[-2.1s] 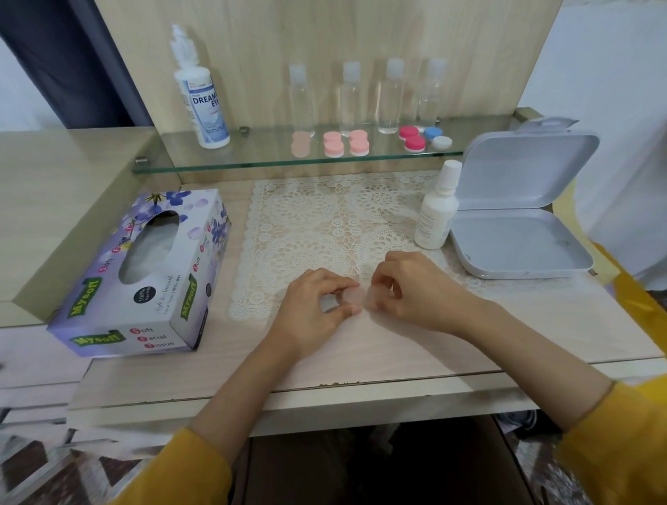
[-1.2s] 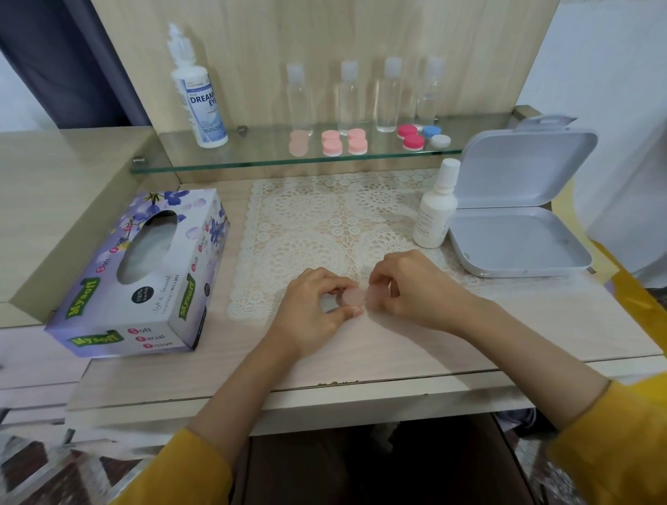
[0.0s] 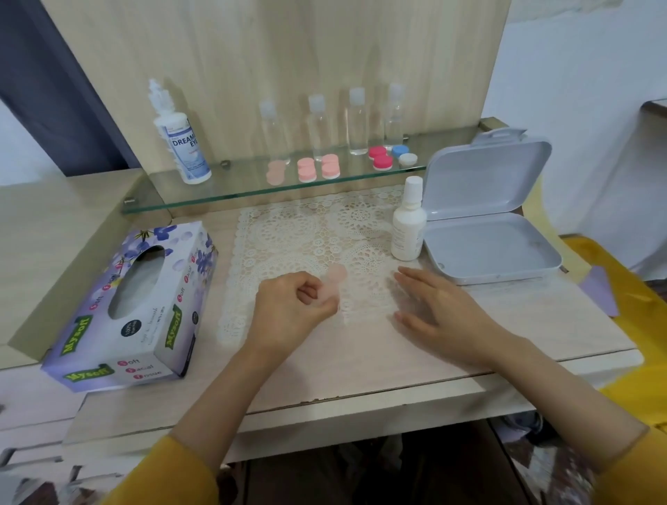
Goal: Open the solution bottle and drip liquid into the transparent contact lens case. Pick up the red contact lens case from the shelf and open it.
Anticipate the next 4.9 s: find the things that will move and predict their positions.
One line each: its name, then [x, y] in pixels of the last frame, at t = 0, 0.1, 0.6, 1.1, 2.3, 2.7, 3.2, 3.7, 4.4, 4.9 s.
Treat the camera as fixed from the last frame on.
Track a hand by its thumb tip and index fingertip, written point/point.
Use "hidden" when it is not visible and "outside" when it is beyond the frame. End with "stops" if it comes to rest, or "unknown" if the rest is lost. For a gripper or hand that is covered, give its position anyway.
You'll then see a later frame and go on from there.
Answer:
translucent pale pink contact lens case: [332, 281] [334, 257] [355, 149] [357, 156] hidden hidden [353, 162] stops
white base of the red contact lens case: [380, 163] [380, 163] [380, 163] [380, 163] [381, 166] [372, 170] [346, 301] [343, 317] stops
red-pink lens case cap: [377, 152] [377, 152] [377, 152] [377, 152] hidden [372, 154] [351, 287] [355, 309] [347, 301] [333, 314]
red-pink lens case cap: [382, 161] [382, 161] [382, 161] [382, 161] [382, 161] [369, 169] [338, 310] [329, 318] [347, 323] [360, 321]
left hand: [335, 296]/[327, 291] [335, 272]/[327, 268] [357, 157]/[343, 160] [359, 162]/[343, 171] [390, 163]/[393, 145] [380, 175]/[382, 148] [336, 318]/[350, 300] [335, 327]/[344, 298] [350, 328]/[340, 318] [338, 318]/[338, 297]
right hand: [390, 308]/[390, 264] [398, 312]/[401, 266] [412, 317]/[400, 271] [404, 315]/[403, 282] [404, 317]/[404, 289] [403, 313]/[399, 271] [381, 298]/[382, 260] [354, 319]/[342, 302] [356, 307]/[347, 291] [331, 331]/[343, 309]

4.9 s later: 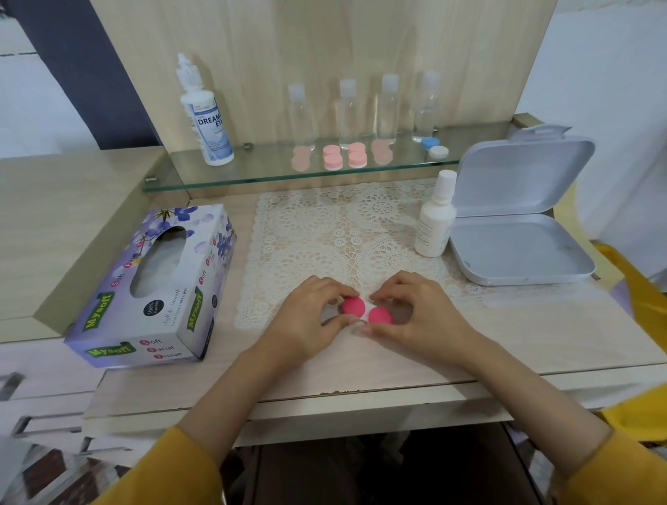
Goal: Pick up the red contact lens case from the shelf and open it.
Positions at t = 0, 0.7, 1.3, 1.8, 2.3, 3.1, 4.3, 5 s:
red-pink lens case cap: [353, 307] [355, 311] [354, 310] [352, 309] [353, 308] [337, 297] [323, 319] [323, 319]
left hand: [359, 312]/[359, 291] [376, 316]/[352, 305] [356, 318]/[363, 289] [379, 317]/[350, 302] [387, 327]/[359, 291] [360, 308]/[341, 288] [362, 322]/[353, 307] [360, 323]/[353, 308]
right hand: [353, 324]/[364, 303] [372, 317]/[368, 302] [372, 315]/[368, 301] [363, 320]/[367, 303] [370, 320]/[369, 306] [364, 326]/[365, 308] [380, 318]/[358, 305] [376, 310]/[353, 299]

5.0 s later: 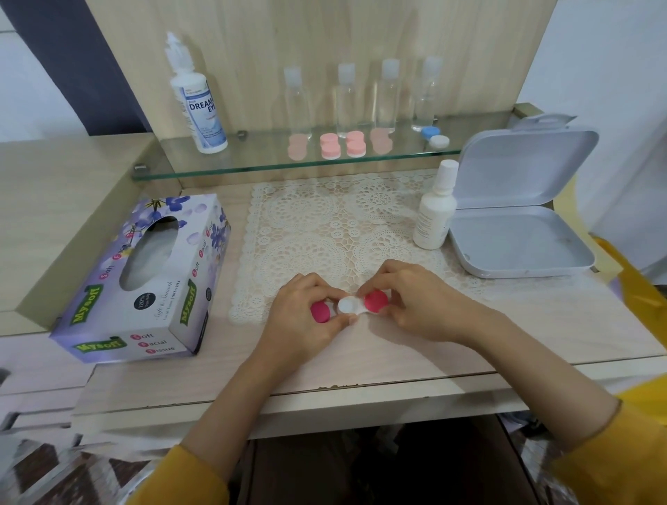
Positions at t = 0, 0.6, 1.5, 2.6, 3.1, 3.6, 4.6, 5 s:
white base of the red contact lens case: [362, 305] [361, 305] [362, 303] [484, 246] [533, 219] [517, 225] [430, 256] [359, 296]
red-pink lens case cap: [375, 300] [377, 301] [402, 300] stops
left hand: [358, 316]/[351, 301] [358, 314]/[351, 298] [354, 312]/[350, 293] [411, 281]/[405, 261] [429, 285]/[421, 263] [427, 284]/[423, 262] [365, 262]/[365, 245] [293, 292]/[295, 271]
right hand: [375, 303]/[351, 291] [363, 303]/[366, 288] [369, 314]/[371, 291] [492, 255]/[500, 244] [542, 230]/[544, 209] [534, 241]/[524, 220] [438, 265]/[444, 249] [366, 299]/[366, 287]

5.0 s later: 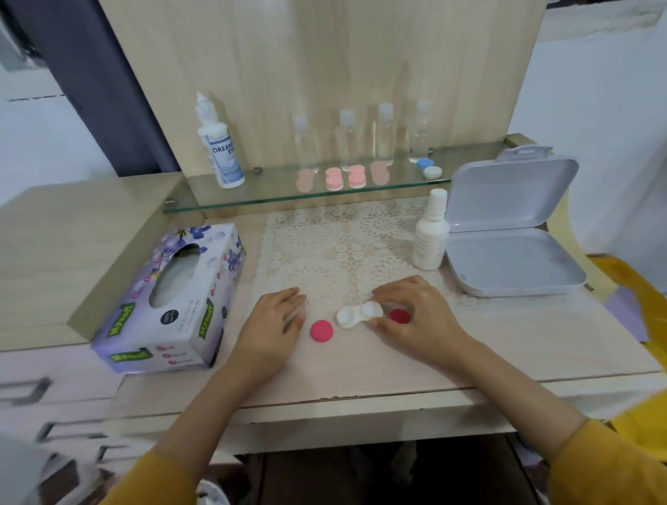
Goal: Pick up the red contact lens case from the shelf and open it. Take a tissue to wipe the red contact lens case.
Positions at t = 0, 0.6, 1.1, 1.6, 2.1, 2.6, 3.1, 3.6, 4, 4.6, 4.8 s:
white tissue: hidden hidden hidden hidden hidden hidden hidden [189, 281] [174, 274] [276, 278] [314, 272]
left hand: [300, 311]/[302, 292] [299, 307]/[305, 286] [188, 252]/[196, 249] [184, 282]/[196, 266] [184, 279]/[199, 264] [177, 273]/[187, 281] [180, 273]/[190, 270] [180, 274]/[190, 274] [175, 246]/[177, 242] [279, 241]/[278, 234] [312, 274]/[305, 248]
right hand: [366, 317]/[366, 306] [360, 307]/[366, 285] [281, 290]/[282, 265] [265, 310]/[281, 300] [259, 309]/[262, 278] [259, 309]/[264, 278] [259, 309]/[264, 280] [260, 309]/[265, 280] [260, 306]/[266, 279] [286, 259]/[293, 264] [319, 270]/[321, 265]

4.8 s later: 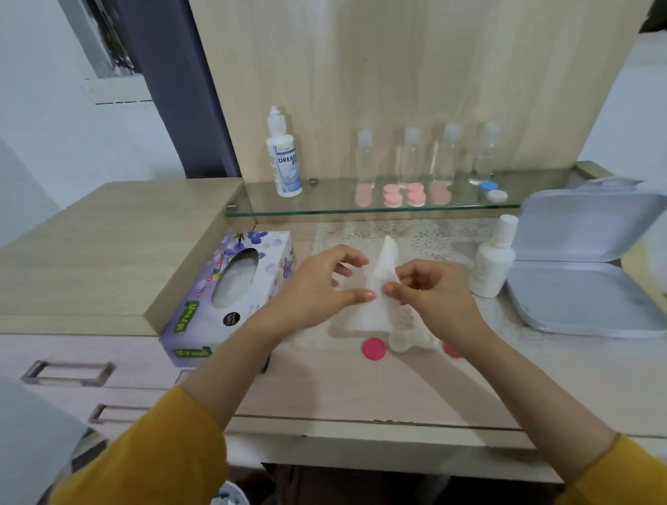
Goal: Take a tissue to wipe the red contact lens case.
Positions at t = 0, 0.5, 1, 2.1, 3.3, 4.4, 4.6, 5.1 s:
white tissue: [377, 289] [388, 315] [403, 318] [373, 329] [387, 352] stops
left hand: [375, 291]/[370, 264] [399, 317]/[387, 309] [382, 283]/[393, 282] [382, 305]/[382, 296] [406, 334]/[402, 327] [394, 341]/[400, 336] [392, 340]/[398, 338] [398, 333]/[398, 332]
right hand: [382, 288]/[386, 283] [403, 304]/[403, 302] [402, 299]/[394, 302] [386, 323]/[393, 324] [428, 346]/[422, 343] [425, 349]/[415, 332] stops

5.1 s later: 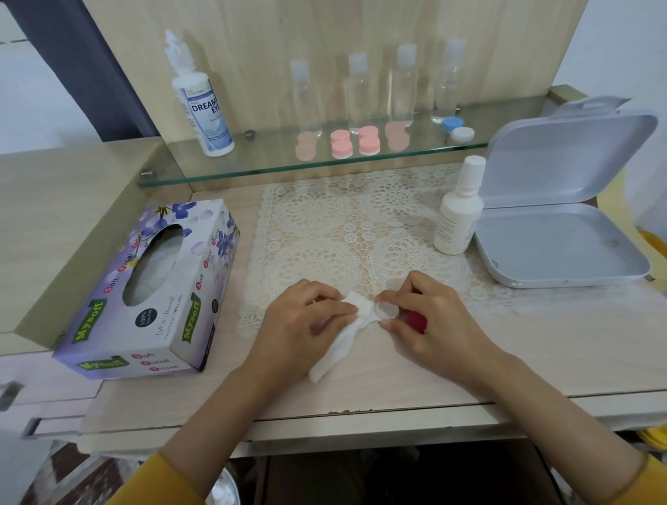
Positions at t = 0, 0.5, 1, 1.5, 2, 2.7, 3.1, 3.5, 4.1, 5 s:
white base of the red contact lens case: [377, 310] [376, 311] [377, 311] [377, 311] [376, 312] [384, 297] [373, 298] [352, 286] [359, 291] [365, 313]
white tissue: [345, 333] [346, 333] [346, 333] [348, 334] [347, 335] [354, 335] [354, 335] [402, 295] [392, 258] [387, 308]
left hand: [353, 308]/[354, 306] [351, 317]/[357, 311] [352, 316]/[358, 311] [352, 316]/[356, 309] [351, 316]/[352, 312] [366, 314]/[370, 308] [366, 312]/[363, 291] [344, 292]/[343, 260] [359, 296]/[357, 273] [358, 313]/[364, 296]
right hand: [384, 322]/[370, 303] [384, 321]/[371, 303] [384, 321]/[371, 303] [386, 321]/[375, 302] [383, 321]/[374, 303] [384, 304]/[370, 282] [380, 302]/[371, 294] [433, 273]/[433, 272] [379, 291]/[378, 289] [385, 322]/[386, 313]

